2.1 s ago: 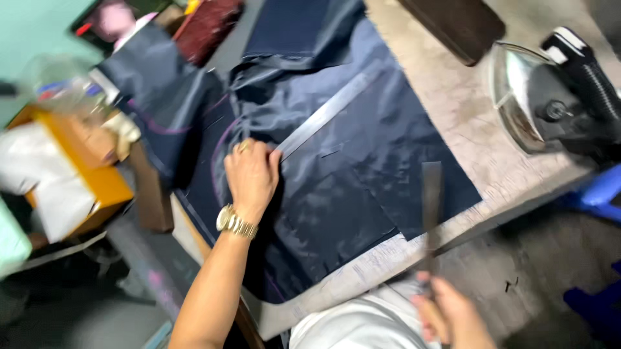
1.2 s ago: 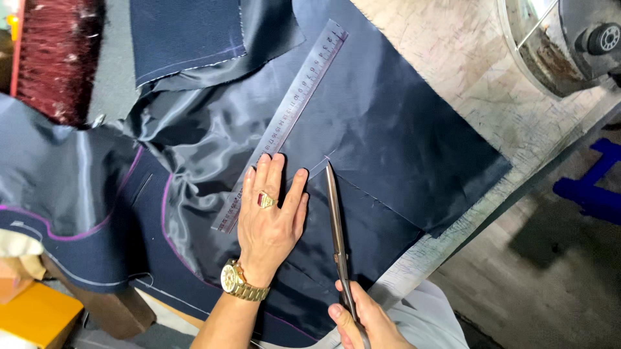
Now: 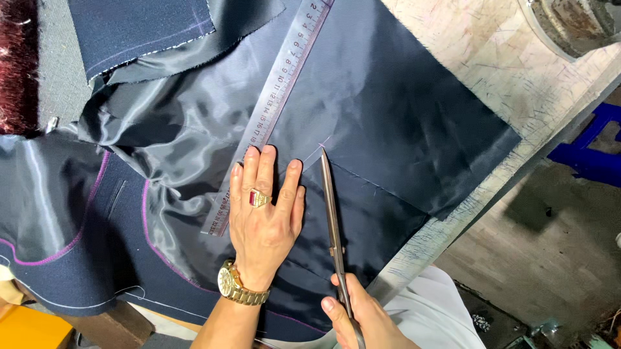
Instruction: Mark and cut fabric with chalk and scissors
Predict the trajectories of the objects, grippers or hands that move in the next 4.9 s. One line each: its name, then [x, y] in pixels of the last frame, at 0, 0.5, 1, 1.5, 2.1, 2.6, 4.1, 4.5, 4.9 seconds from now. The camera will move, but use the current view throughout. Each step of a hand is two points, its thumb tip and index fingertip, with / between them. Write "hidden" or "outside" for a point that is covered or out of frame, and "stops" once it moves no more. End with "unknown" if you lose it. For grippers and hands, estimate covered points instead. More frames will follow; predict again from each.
clear plastic ruler: [269, 110] [269, 110] [269, 110] [269, 110] [269, 110] [269, 110] [205, 247] [201, 279] [216, 283]
navy jacket panel with satin lining: [306, 145] [306, 145] [306, 145] [306, 145] [306, 145] [306, 145] [306, 145] [306, 145] [283, 154]
left hand: [300, 187]/[297, 162] [300, 185]/[298, 161] [301, 185]/[298, 161] [301, 185]/[298, 161] [301, 185]/[298, 161] [304, 185]/[302, 161] [219, 308]/[214, 308] [258, 310]/[257, 297] [436, 200]/[420, 212]
right hand: [325, 298]/[327, 287] [323, 296]/[327, 282] [323, 299]/[328, 284] [324, 298]/[328, 283] [324, 297]/[328, 283] [337, 304]/[336, 287] outside [475, 223]/[470, 216] [476, 202]/[467, 196]

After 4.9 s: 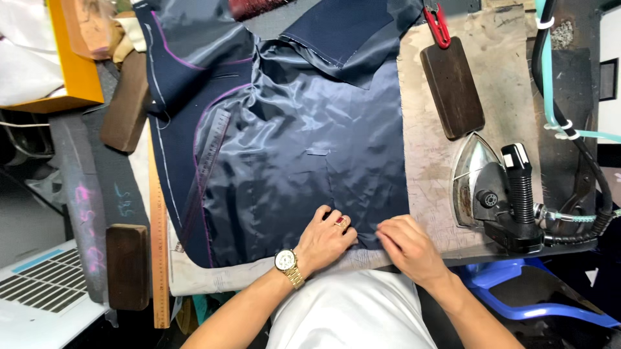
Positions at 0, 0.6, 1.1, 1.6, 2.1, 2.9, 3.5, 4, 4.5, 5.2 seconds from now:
navy jacket panel with satin lining: [309, 147] [318, 137] [313, 133] [315, 140] [314, 145] [305, 138] stops
left hand: [358, 237]/[345, 236] [316, 156]/[318, 149] [317, 135]/[312, 140] [332, 95]/[323, 94] [323, 85]/[316, 77] [318, 147]/[327, 142] [317, 147]/[326, 143] [322, 149]/[328, 142] [311, 153]/[313, 148] [304, 157]/[305, 167]
right hand: [379, 235]/[377, 229] [384, 99]/[370, 87] [333, 172]/[331, 165] [319, 177]/[318, 164] [320, 177]/[324, 168] [329, 166]/[333, 156] [331, 165]/[335, 155] [329, 169]/[330, 155] [303, 136]/[303, 124] [91, 47]/[111, 33]

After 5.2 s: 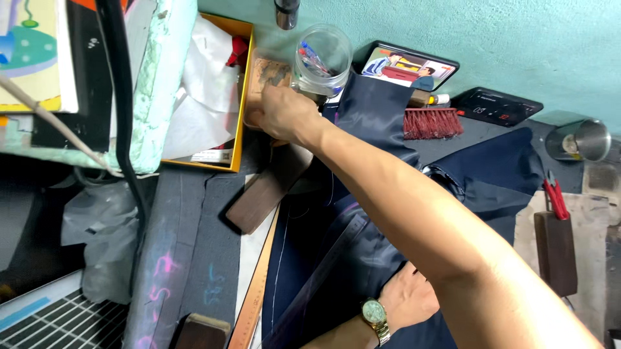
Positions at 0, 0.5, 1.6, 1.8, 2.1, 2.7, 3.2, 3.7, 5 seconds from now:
navy jacket panel with satin lining: [393, 247] [393, 247] [393, 247] [393, 247] [393, 247] [409, 255] [399, 254] [418, 264] [395, 267]
pink triangular tailor's chalk: hidden [420, 196] [458, 284] [457, 284] [462, 285] outside outside hidden outside
left hand: [427, 286]/[429, 299] [434, 284]/[432, 281] [438, 285]/[447, 276] [437, 284]/[446, 276] [437, 285]/[447, 278] [467, 252]/[467, 254] [498, 199]/[484, 200] outside [386, 285]/[389, 252]
right hand: [254, 117]/[270, 107] [428, 210]/[438, 175] [466, 286]/[462, 283] [466, 286]/[462, 283] [474, 291]/[468, 287] outside outside outside/[507, 343] outside

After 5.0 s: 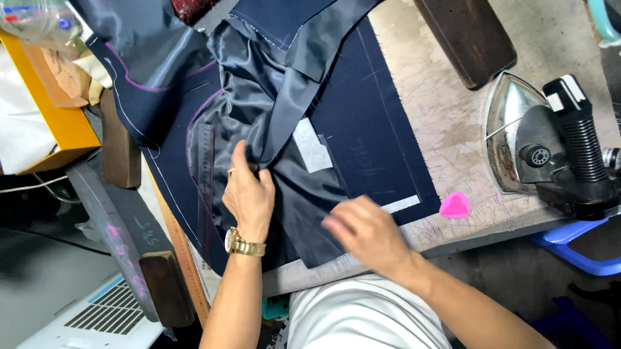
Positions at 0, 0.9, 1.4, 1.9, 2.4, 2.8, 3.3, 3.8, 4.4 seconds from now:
navy jacket panel with satin lining: [289, 150] [289, 142] [286, 145] [290, 134] [288, 131] [289, 134] [284, 138] stops
pink triangular tailor's chalk: [455, 206] [455, 206] [455, 206] [455, 206] [455, 206] [455, 206] [446, 206] [453, 215] [363, 150]
left hand: [260, 173]/[240, 143] [277, 152]/[283, 141] [275, 86]/[279, 81] [314, 167]/[315, 145] [321, 166]/[321, 142] [326, 172]/[329, 151] [324, 174]/[328, 154] stops
right hand: [324, 224]/[331, 218] [342, 204]/[350, 196] [345, 202]/[352, 195] [346, 200]/[353, 193] [348, 203]/[355, 198] [349, 202]/[357, 197] [430, 213]/[447, 201] [435, 220]/[463, 205] [361, 154]/[353, 146]

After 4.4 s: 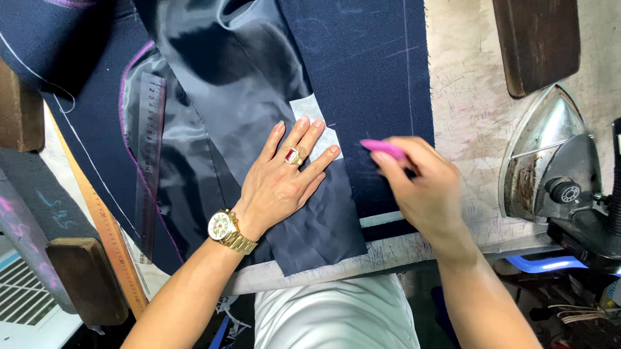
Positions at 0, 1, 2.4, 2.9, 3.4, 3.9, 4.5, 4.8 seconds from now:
pink triangular tailor's chalk: [381, 148] [338, 127] [321, 270] [299, 280] [327, 272] [341, 280] [363, 281] [431, 260]
left hand: [323, 170]/[338, 148] [324, 171]/[339, 147] [322, 167]/[342, 148] [321, 168]/[341, 149] [325, 172]/[340, 148] [324, 171]/[340, 148] [324, 177]/[339, 161] [328, 268]/[329, 263]
right hand: [377, 153]/[370, 142] [342, 132]/[342, 124] [324, 269]/[328, 268] [304, 282]/[304, 279] [329, 271]/[329, 270] [335, 278]/[344, 282] [361, 284]/[357, 275] [427, 261]/[428, 254]

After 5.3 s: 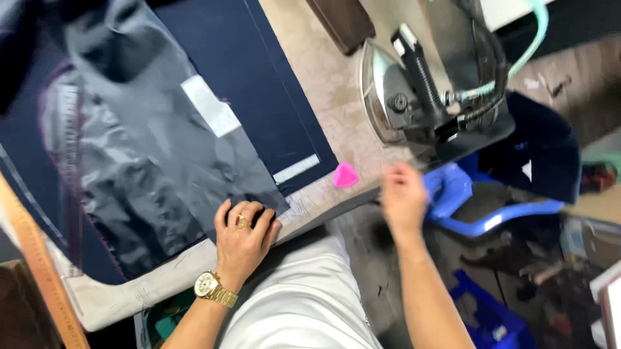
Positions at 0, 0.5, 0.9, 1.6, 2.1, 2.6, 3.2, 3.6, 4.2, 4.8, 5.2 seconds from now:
large tailor's scissors: hidden [469, 111] [497, 155] [322, 258] [321, 248] [317, 247] [315, 249] [302, 227] [304, 225] [297, 213] [299, 213]
right hand: [386, 172]/[394, 167] [466, 113]/[470, 103] [484, 163]/[474, 196] [345, 287]/[324, 283] [331, 286]/[325, 278] [322, 289]/[322, 285] [321, 290]/[322, 286] [307, 268]/[305, 263] [304, 270]/[311, 261] [294, 259]/[299, 246] [293, 260]/[300, 249]

